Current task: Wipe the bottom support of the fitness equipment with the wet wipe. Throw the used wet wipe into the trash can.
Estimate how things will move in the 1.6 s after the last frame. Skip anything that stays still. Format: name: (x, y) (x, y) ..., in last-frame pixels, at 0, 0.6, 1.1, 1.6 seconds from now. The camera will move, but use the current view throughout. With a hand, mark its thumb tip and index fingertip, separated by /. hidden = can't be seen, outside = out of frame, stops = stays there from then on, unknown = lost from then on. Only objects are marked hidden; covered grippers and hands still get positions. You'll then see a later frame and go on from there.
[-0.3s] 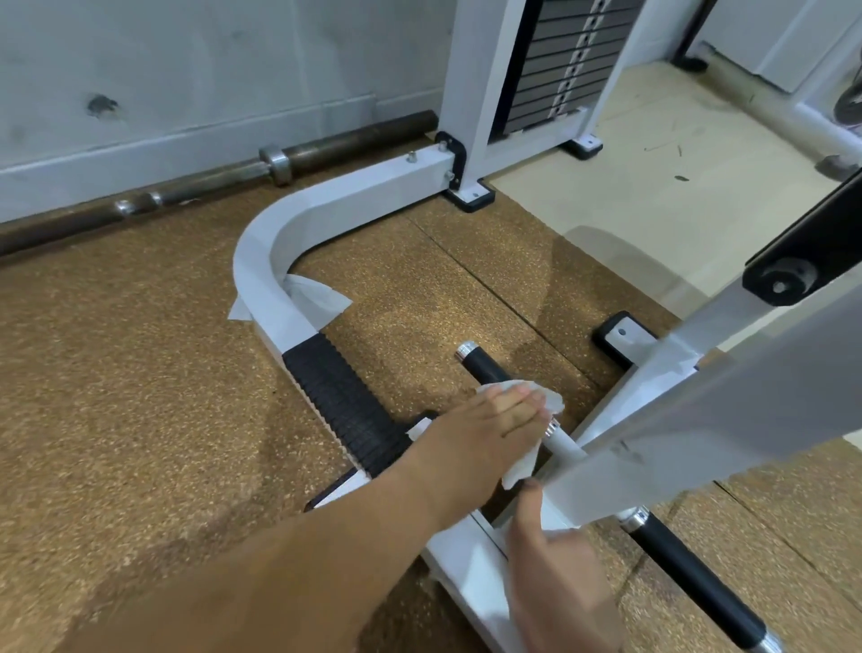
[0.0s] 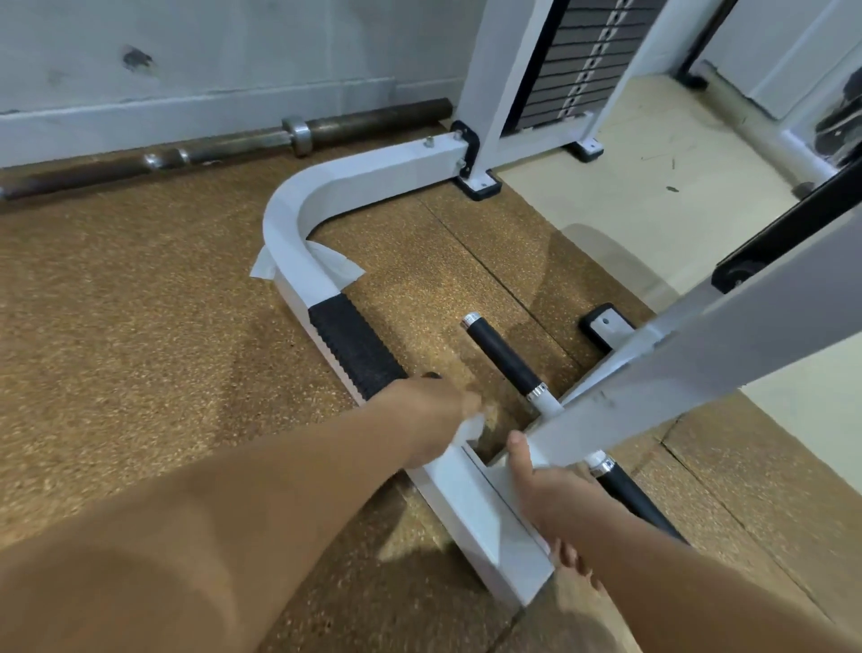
white wet wipe: (470, 428) outside hidden hidden
left hand: (426, 418)/(465, 400) outside unknown
right hand: (523, 442)/(530, 491) outside/(27, 421) unknown

